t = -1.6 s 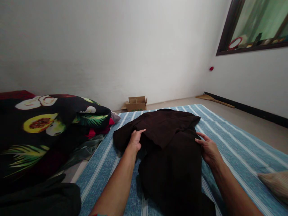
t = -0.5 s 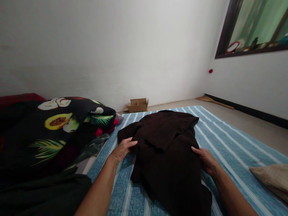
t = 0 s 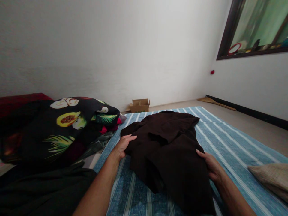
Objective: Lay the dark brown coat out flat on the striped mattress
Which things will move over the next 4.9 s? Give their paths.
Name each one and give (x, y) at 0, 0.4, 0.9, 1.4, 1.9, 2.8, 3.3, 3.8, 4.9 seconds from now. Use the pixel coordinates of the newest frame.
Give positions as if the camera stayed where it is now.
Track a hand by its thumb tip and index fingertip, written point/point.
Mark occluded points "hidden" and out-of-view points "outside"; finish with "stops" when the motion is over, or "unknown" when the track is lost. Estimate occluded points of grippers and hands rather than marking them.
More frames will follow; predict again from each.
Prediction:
dark brown coat: (166, 150) (164, 154) (163, 155) (166, 155) (166, 157) (163, 156) (162, 155) (165, 158) (165, 159)
left hand: (139, 138)/(139, 137) (138, 157)/(141, 152) (129, 162)/(129, 164) (126, 173)/(128, 168) (132, 191)/(126, 166) (120, 187)/(120, 187) (120, 186)/(119, 187) (120, 186)/(121, 187) (121, 187)/(119, 193)
right hand: (194, 152)/(191, 152) (189, 163)/(186, 160) (193, 169)/(191, 166) (196, 165)/(193, 163) (190, 183)/(187, 189) (190, 167)/(189, 158) (188, 135)/(182, 131) (224, 161)/(222, 149) (170, 199)/(163, 189)

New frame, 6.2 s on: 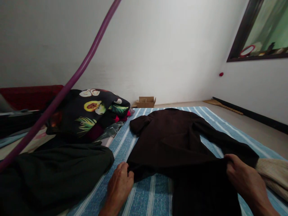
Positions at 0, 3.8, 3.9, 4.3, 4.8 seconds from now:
dark brown coat: (168, 143) (173, 147) (171, 146) (171, 142) (165, 134)
left hand: (130, 171)/(131, 169) (115, 186)/(121, 175) unknown

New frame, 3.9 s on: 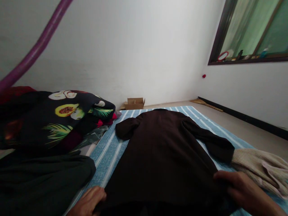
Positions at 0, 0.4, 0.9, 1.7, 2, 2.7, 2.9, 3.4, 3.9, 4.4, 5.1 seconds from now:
dark brown coat: (159, 149) (158, 144) (154, 136) (156, 140) (156, 135) (161, 139) (160, 138) (158, 138) (160, 136) (162, 138) (160, 141)
right hand: (227, 193)/(212, 184) (191, 155)/(187, 154) (175, 113)/(175, 115) (176, 104)/(175, 103) (175, 114)/(176, 113) (175, 113)/(175, 113) (176, 108)/(175, 107) unknown

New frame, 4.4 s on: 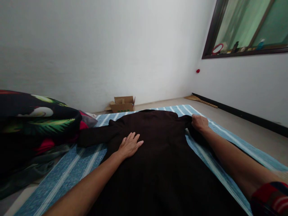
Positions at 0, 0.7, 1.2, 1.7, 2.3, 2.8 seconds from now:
dark brown coat: (156, 154) (152, 163) (154, 177) (156, 179) (159, 213) (160, 205)
left hand: (142, 141)/(139, 135) (132, 170)/(130, 158) outside outside outside unknown
right hand: (194, 121)/(193, 121) (191, 153)/(188, 146) (218, 184)/(219, 187) (235, 191)/(231, 182) outside outside

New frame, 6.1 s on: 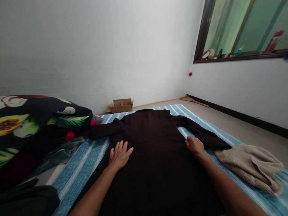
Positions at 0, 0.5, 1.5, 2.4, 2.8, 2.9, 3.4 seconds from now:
dark brown coat: (148, 152) (149, 155) (150, 148) (149, 145) stops
left hand: (131, 148)/(126, 143) (152, 144)/(148, 137) (176, 132)/(169, 128) (160, 127)/(154, 125) (166, 129)/(161, 125) (169, 130)/(165, 126) (171, 132)/(168, 127)
right hand: (186, 141)/(187, 142) (192, 155)/(197, 157) (196, 157)/(201, 163) (197, 159)/(199, 166) (196, 158)/(200, 164) (196, 158)/(199, 164) (206, 143)/(203, 136)

